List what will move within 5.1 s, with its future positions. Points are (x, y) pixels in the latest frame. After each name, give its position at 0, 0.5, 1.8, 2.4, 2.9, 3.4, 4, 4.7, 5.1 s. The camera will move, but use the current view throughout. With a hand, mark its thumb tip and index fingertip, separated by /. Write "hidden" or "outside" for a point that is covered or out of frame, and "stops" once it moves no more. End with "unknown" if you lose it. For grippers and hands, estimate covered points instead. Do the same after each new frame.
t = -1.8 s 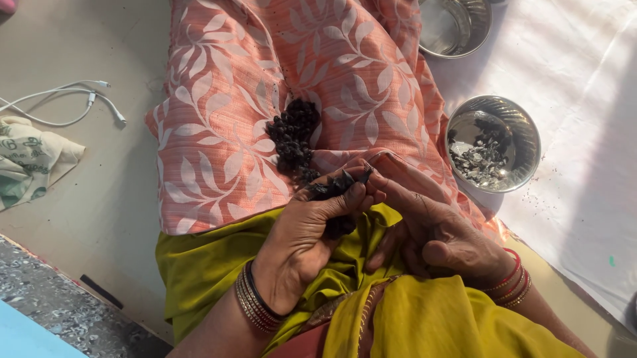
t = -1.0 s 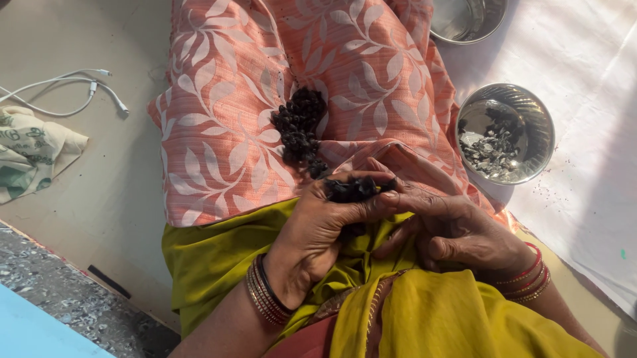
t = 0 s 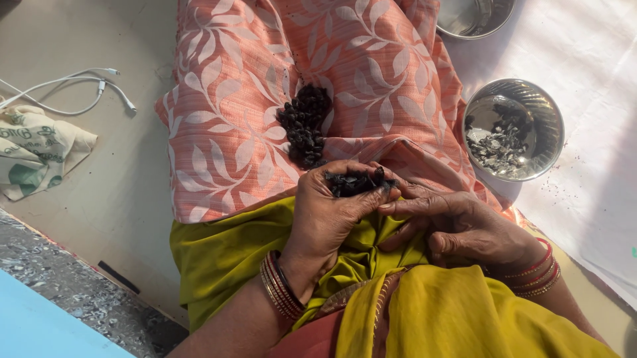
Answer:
bunch of strung black seeds: (353, 184) (363, 190) (355, 187) (352, 188) (346, 184) (329, 176) (326, 170) (329, 175) (358, 194)
left hand: (385, 190)/(380, 175) (392, 206)/(398, 186) (392, 194)/(387, 181) (386, 190)/(379, 178) (381, 186)/(378, 176) (366, 171)/(365, 169) (356, 164)/(355, 151) (368, 172)/(369, 163) (393, 208)/(394, 194)
right hand: (437, 243)/(390, 210) (467, 224)/(410, 208) (549, 197)/(437, 130) (617, 237)/(560, 272) (463, 194)/(462, 135) (501, 208)/(432, 226) (436, 238)/(372, 159) (507, 121)/(444, 121) (569, 120)/(539, 109)

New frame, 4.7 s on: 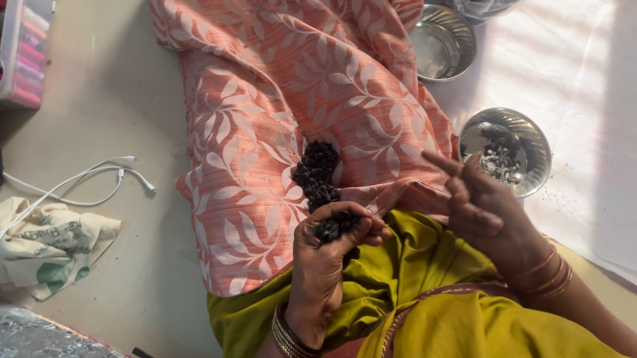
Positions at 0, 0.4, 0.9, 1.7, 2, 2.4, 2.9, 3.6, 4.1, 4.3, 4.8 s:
bunch of strung black seeds: (333, 228) (363, 239) (347, 235) (353, 220) (369, 217) (364, 213) (368, 213) (348, 200) (372, 213) (376, 215) (370, 219)
small black seed piece: hidden hidden hidden (454, 150) (413, 200) (397, 201) hidden hidden hidden hidden hidden
left hand: (367, 220)/(367, 211) (397, 246)/(395, 233) (379, 242)/(380, 234) (389, 218)/(388, 215) (405, 216)/(400, 205) (398, 212)/(394, 201) (399, 215)/(397, 202) (378, 194)/(371, 186) (395, 216)/(393, 205) (405, 223)/(400, 209) (398, 223)/(394, 212)
right hand: (483, 151)/(427, 158) (541, 136)/(512, 130) (515, 171)/(497, 208) (464, 156)/(453, 156) (427, 200)/(418, 190) (427, 190)/(416, 187) (429, 207)/(416, 209) (416, 191)/(414, 193) (409, 220)/(407, 225) (408, 208)/(403, 210) (407, 208)/(407, 203)

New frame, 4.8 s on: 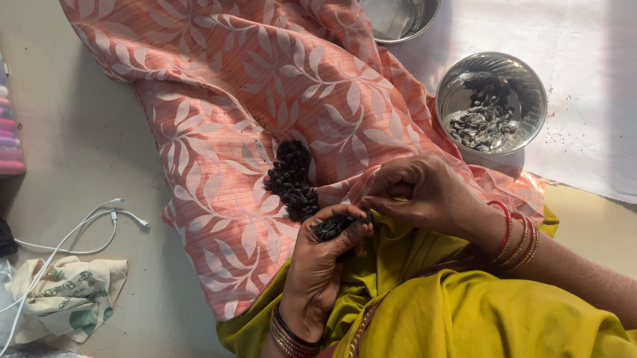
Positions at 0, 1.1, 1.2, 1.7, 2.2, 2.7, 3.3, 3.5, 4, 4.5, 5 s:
bunch of strung black seeds: (334, 227) (326, 220) (327, 221) (337, 230) (330, 228) (309, 224) (309, 229) (305, 225) (303, 228) (295, 229) (311, 234)
left hand: (363, 225)/(360, 214) (349, 215)/(344, 206) (350, 215)/(348, 207) (365, 225)/(365, 214) (365, 224)/(362, 207) (339, 216)/(334, 208) (341, 218)/(337, 208) (328, 209)/(324, 203) (323, 212)/(327, 201) (323, 212)/(320, 203) (342, 229)/(339, 215)
right hand: (370, 208)/(370, 201) (363, 242)/(370, 237) (366, 242)/(376, 243) (368, 210)/(369, 213) (375, 194)/(385, 192) (420, 227)/(384, 237) (411, 223)/(341, 165) (389, 271)/(334, 196) (400, 195)/(345, 193) (515, 99)/(470, 117) (478, 130)/(471, 128)

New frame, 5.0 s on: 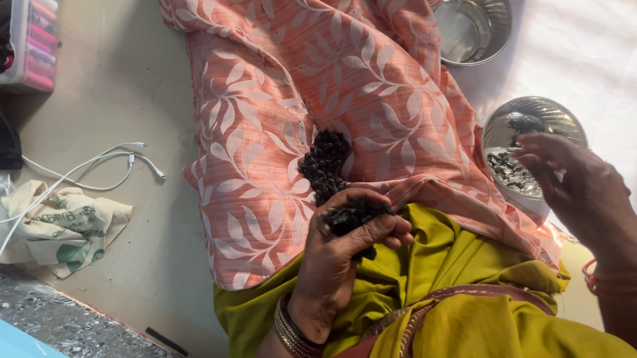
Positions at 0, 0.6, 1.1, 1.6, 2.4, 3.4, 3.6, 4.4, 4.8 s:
bunch of strung black seeds: (352, 217) (344, 214) (342, 213) (339, 213) (347, 215) (352, 216) (352, 217) (344, 226) (347, 219)
left hand: (387, 218)/(385, 204) (383, 211)/(383, 203) (371, 203)/(368, 197) (376, 208)/(372, 197) (391, 214)/(374, 201) (378, 216)/(376, 201) (388, 213)/(384, 206) (377, 230)/(377, 222) (384, 226)/(379, 218)
right hand: (524, 160)/(513, 157) (456, 217)/(412, 216) (445, 271)/(383, 192) (486, 150)/(425, 164) (434, 246)/(418, 237) (463, 232)/(392, 206) (473, 161)/(404, 186) (477, 161)/(480, 155) (492, 151)/(500, 145)

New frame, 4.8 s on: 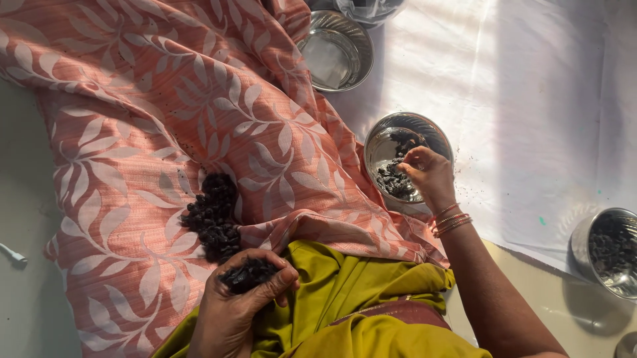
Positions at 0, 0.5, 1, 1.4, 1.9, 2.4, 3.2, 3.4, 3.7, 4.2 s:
bunch of strung black seeds: (248, 275) (277, 279) (275, 274) (257, 265) (273, 269) (271, 269) (277, 289) (277, 300) (259, 294) (259, 319)
small black seed piece: hidden (321, 279) (310, 265) (291, 246) (311, 261) (306, 257) hidden hidden hidden hidden
left hand: (288, 275)/(284, 266) (315, 279)/(316, 266) (309, 277)/(308, 265) (290, 258)/(285, 247) (306, 265)/(299, 253) (304, 263)/(296, 252) (310, 293)/(309, 276) (307, 303)/(309, 281) (293, 292)/(291, 280) (294, 318)/(293, 304)
right hand: (398, 169)/(404, 163) (340, 273)/(323, 276) (325, 264)/(311, 240) (327, 245)/(330, 242) (323, 248)/(329, 247) (321, 251)/(325, 254) (327, 248)/(335, 249) (333, 251)/(343, 249) (340, 288)/(353, 292) (482, 289)/(365, 212)

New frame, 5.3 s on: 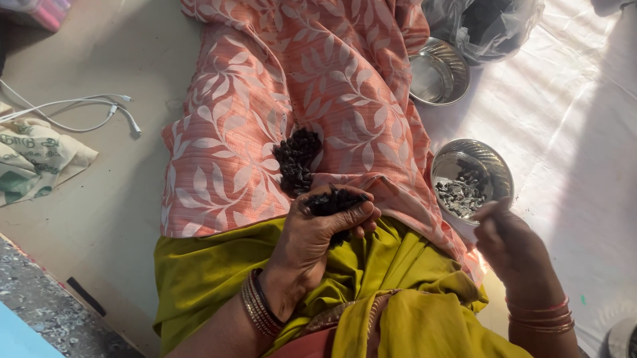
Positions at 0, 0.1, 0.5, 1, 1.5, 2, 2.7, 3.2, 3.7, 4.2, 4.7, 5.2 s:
bunch of strung black seeds: (334, 203) (337, 204) (343, 207) (346, 209) (337, 203) (334, 201) (336, 203) (341, 200) (337, 209) (342, 208) (342, 205) (350, 209)
small black seed piece: hidden hidden hidden hidden hidden hidden hidden hidden hidden hidden (464, 182) (404, 207)
left hand: (366, 207)/(366, 199) (369, 210)/(368, 199) (376, 212)/(370, 201) (379, 217)/(377, 209) (362, 204)/(366, 199) (363, 205)/(361, 198) (371, 208)/(365, 199) (365, 198)/(367, 191) (368, 210)/(369, 206) (373, 213)/(372, 211) (373, 212)/(372, 210) (387, 215)/(385, 205)
right hand: (522, 206)/(499, 219) (478, 204)/(465, 201) (455, 229)/(441, 250) (506, 217)/(416, 161) (439, 223)/(377, 208) (512, 213)/(488, 218) (415, 240)/(402, 259) (426, 241)/(379, 193) (483, 188)/(463, 199) (463, 195)/(461, 194) (455, 181)/(455, 176) (425, 204)/(411, 197)

